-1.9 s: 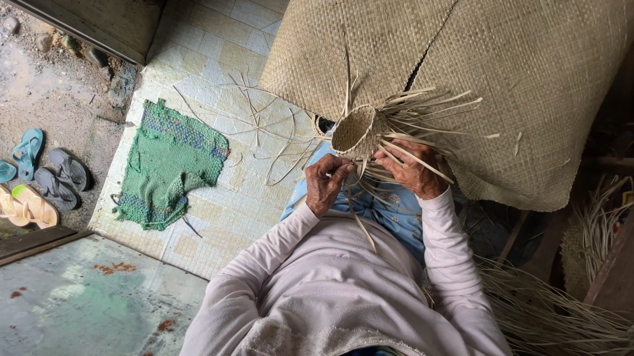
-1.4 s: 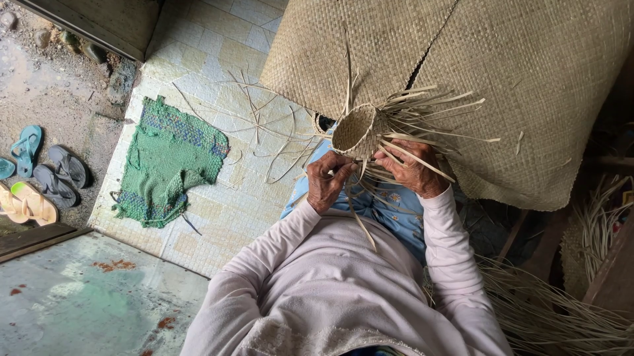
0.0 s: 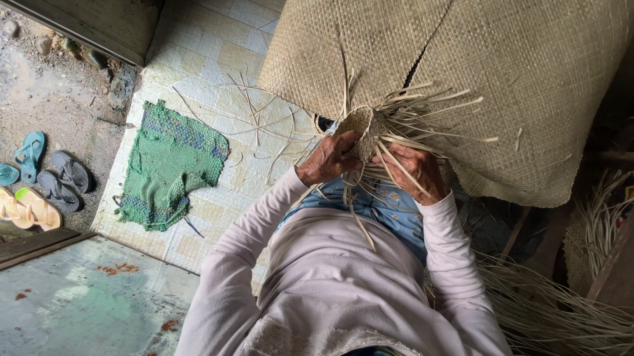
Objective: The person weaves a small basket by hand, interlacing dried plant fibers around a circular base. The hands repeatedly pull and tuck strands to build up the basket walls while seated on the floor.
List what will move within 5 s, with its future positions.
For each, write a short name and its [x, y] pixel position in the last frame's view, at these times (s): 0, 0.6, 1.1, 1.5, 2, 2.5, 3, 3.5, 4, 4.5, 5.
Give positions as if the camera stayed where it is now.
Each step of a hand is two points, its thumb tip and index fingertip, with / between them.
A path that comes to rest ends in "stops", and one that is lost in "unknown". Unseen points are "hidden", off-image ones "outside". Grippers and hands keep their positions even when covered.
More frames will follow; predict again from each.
left hand: [363, 166]/[365, 144] [364, 168]/[364, 149] [364, 160]/[353, 154] [374, 166]/[344, 159] [363, 180]/[355, 153] [358, 169]/[343, 160] [358, 163]/[335, 160] [362, 160]/[350, 166] [369, 142]/[348, 149] stops
right hand: [374, 159]/[378, 161] [378, 161]/[379, 164] [372, 161]/[375, 162] [390, 161]/[377, 162] [412, 163]/[388, 152] [421, 164]/[403, 152] [432, 164]/[414, 155] [503, 165]/[518, 157] [407, 178]/[395, 176] [401, 155]/[392, 157] [400, 154]/[389, 157]

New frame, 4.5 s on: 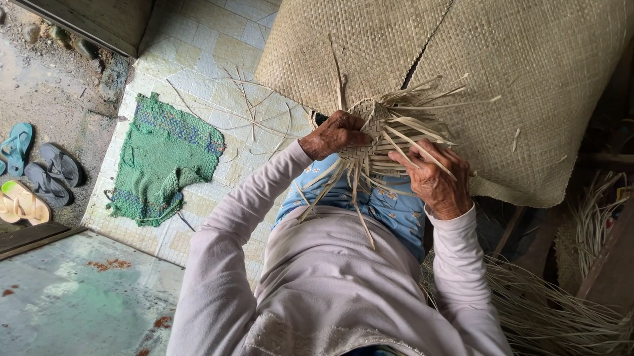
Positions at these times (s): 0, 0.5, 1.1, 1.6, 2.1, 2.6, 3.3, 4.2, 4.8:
left hand: [375, 143]/[348, 145] [374, 142]/[349, 144] [368, 150]/[372, 131] [376, 160]/[382, 152] [338, 141]/[347, 131] [332, 137]/[338, 125] [341, 185]/[343, 184] [350, 166]/[351, 162] [350, 158]/[347, 160]
right hand: [403, 155]/[394, 156] [403, 154]/[390, 156] [384, 149]/[383, 152] [383, 149]/[385, 153] [379, 153]/[383, 154] [381, 152]/[385, 156] [380, 154]/[385, 157] [379, 154]/[385, 156] [373, 157]/[376, 161]

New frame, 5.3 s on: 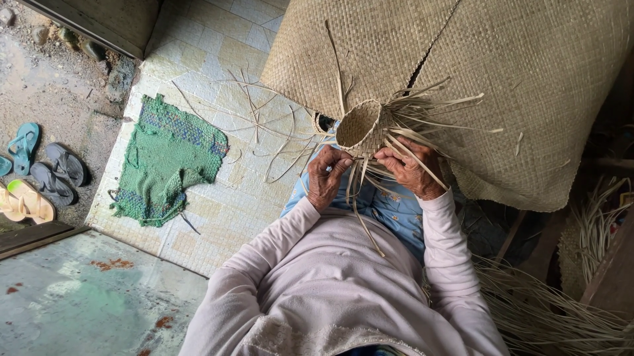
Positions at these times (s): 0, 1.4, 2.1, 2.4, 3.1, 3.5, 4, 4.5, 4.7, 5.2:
left hand: [350, 157]/[350, 160] [360, 160]/[354, 156] [351, 153]/[350, 148] [374, 151]/[362, 145] [371, 147]/[345, 150] [373, 162]/[341, 157] [362, 173]/[335, 158] [371, 157]/[339, 152] [376, 148]/[344, 146] [388, 143]/[373, 151]
right hand: [375, 154]/[378, 155] [376, 155]/[380, 156] [391, 156]/[376, 155] [394, 157]/[379, 161] [436, 166]/[414, 150] [465, 164]/[450, 148] [468, 164]/[453, 150] [527, 160]/[548, 141] [522, 193]/[521, 191] [410, 159]/[392, 157]

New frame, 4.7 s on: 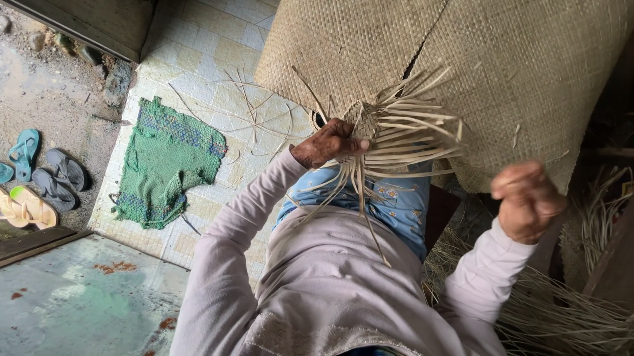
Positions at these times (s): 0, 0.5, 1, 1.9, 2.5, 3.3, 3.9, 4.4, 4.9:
left hand: [369, 145]/[336, 144] [380, 139]/[365, 148] [380, 143]/[350, 151] [381, 143]/[355, 153] [362, 163]/[365, 130] [334, 136]/[332, 113] [347, 163]/[347, 164] [351, 159]/[347, 161] [353, 161]/[350, 159]
right hand: [515, 186]/[514, 184] [402, 155]/[384, 154] [399, 153]/[389, 158] [382, 157]/[377, 161] [380, 152]/[381, 154] [378, 151]/[381, 153] [378, 152]/[381, 153] [377, 151]/[378, 153] [374, 150]/[376, 151]

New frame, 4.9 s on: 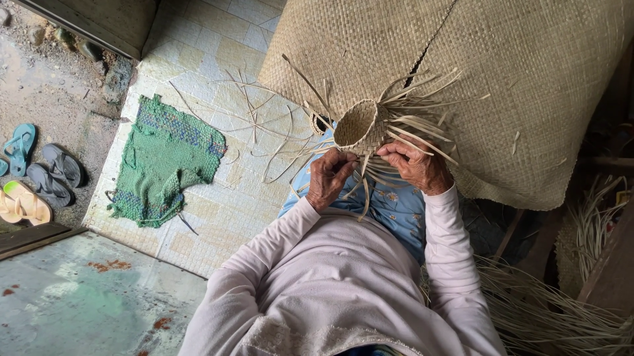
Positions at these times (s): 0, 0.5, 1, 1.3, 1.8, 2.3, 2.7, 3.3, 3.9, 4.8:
left hand: [357, 162]/[354, 159] [358, 160]/[354, 161] [359, 160]/[354, 160] [360, 158]/[356, 159] [360, 157]/[356, 160] [360, 157]/[356, 159] [364, 157]/[357, 154] [372, 149]/[352, 158] [364, 150]/[340, 160] [360, 167]/[343, 163]
right hand: [380, 151]/[381, 152] [380, 152]/[381, 153] [380, 154]/[382, 154] [380, 151]/[382, 153] [380, 151]/[383, 152] [378, 153]/[381, 154] [375, 151]/[379, 154] [385, 164]/[380, 163] [437, 154]/[416, 141] [463, 164]/[448, 149]

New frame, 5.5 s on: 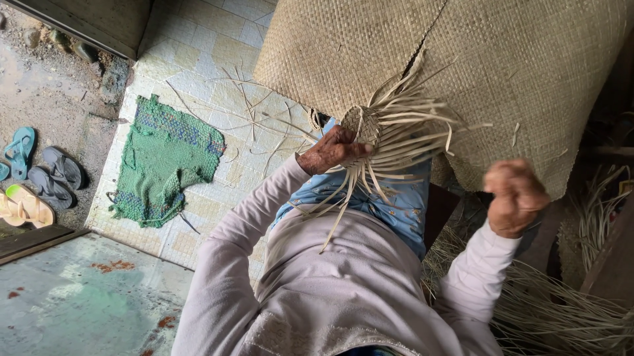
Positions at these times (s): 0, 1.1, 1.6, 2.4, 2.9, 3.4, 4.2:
left hand: [367, 154]/[374, 149] [367, 140]/[366, 154] [369, 134]/[376, 145] [346, 164]/[354, 160] [337, 163]/[347, 154] [353, 167]/[349, 164] [350, 161]/[346, 158]
right hand: [502, 173]/[493, 174] [392, 156]/[383, 160] [376, 156]/[376, 159] [371, 154]/[374, 155] stops

